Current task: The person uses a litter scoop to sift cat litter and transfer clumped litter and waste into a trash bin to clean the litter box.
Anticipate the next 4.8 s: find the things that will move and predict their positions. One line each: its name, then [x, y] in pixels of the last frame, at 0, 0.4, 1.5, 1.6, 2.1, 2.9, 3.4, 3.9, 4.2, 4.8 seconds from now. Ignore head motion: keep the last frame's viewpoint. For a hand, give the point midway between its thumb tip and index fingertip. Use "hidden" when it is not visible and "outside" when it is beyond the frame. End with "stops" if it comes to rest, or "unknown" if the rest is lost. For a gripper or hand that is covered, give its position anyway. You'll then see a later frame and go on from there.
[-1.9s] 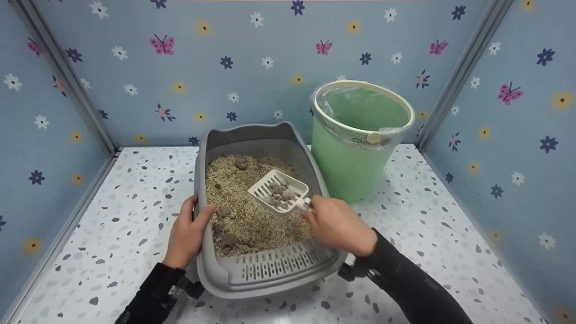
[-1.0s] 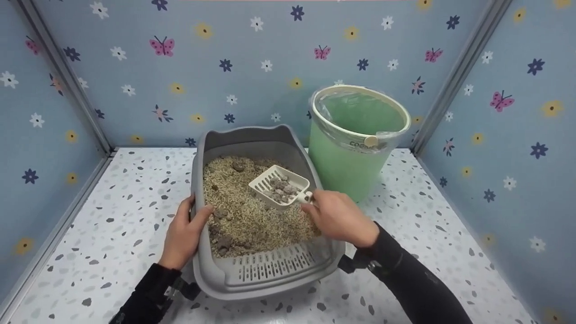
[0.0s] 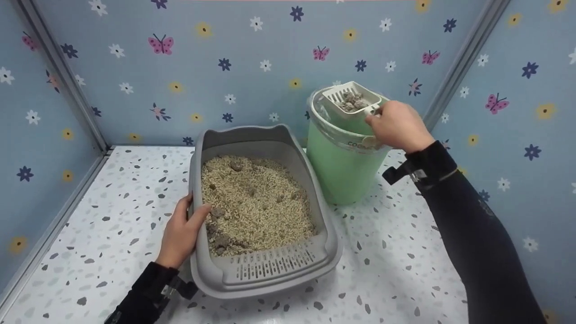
white slotted litter scoop: [353, 99] [358, 106] [337, 92] [321, 101] [288, 194] [295, 199] [285, 198] [263, 191] [257, 189] [265, 186]
right hand: [362, 122] [378, 121] [360, 111] [347, 118] [308, 179] [288, 165] [289, 163] [273, 171] [271, 168] [278, 164]

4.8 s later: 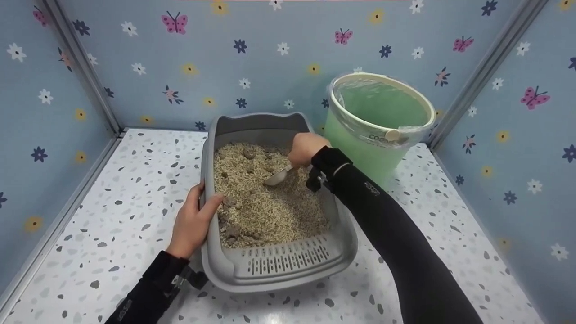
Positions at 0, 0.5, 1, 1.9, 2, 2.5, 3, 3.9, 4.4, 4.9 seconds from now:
white slotted litter scoop: [279, 177] [278, 166] [273, 156] [270, 154] [269, 153] [268, 153] [271, 152] [255, 152] [259, 154] [242, 158]
right hand: [293, 154] [286, 146] [279, 143] [280, 139] [280, 138] [278, 140] [280, 130] [260, 141] [266, 145] [255, 151]

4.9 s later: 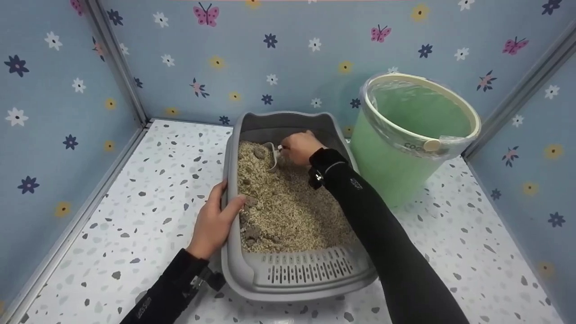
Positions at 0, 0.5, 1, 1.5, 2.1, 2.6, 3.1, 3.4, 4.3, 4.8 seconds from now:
white slotted litter scoop: [265, 157] [262, 168] [260, 169] [259, 170] [258, 168] [257, 167] [257, 171] [257, 165] stops
right hand: [279, 150] [279, 162] [276, 158] [276, 159] [276, 157] [276, 159] [277, 162] [277, 160] stops

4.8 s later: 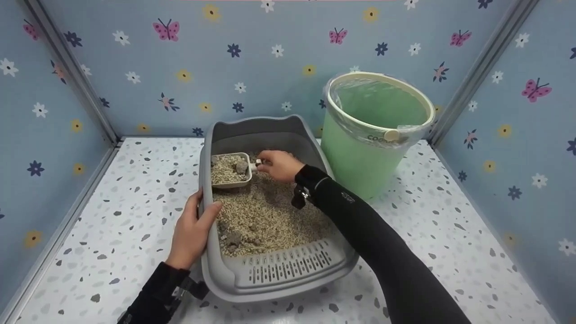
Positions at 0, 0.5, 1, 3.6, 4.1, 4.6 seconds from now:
white slotted litter scoop: [232, 169] [245, 172] [282, 170] hidden hidden [295, 184]
right hand: [251, 162] [267, 170] [301, 183] unknown

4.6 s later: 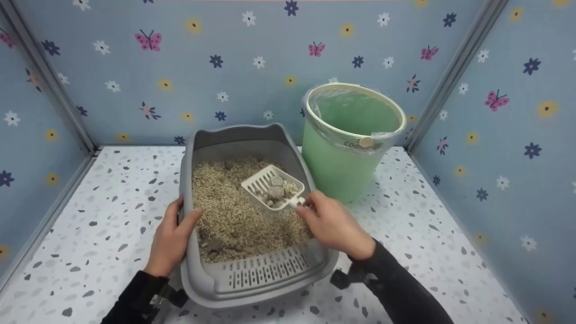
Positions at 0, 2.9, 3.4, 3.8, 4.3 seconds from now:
white slotted litter scoop: [275, 188] [273, 199] [263, 189] [266, 195] [266, 195]

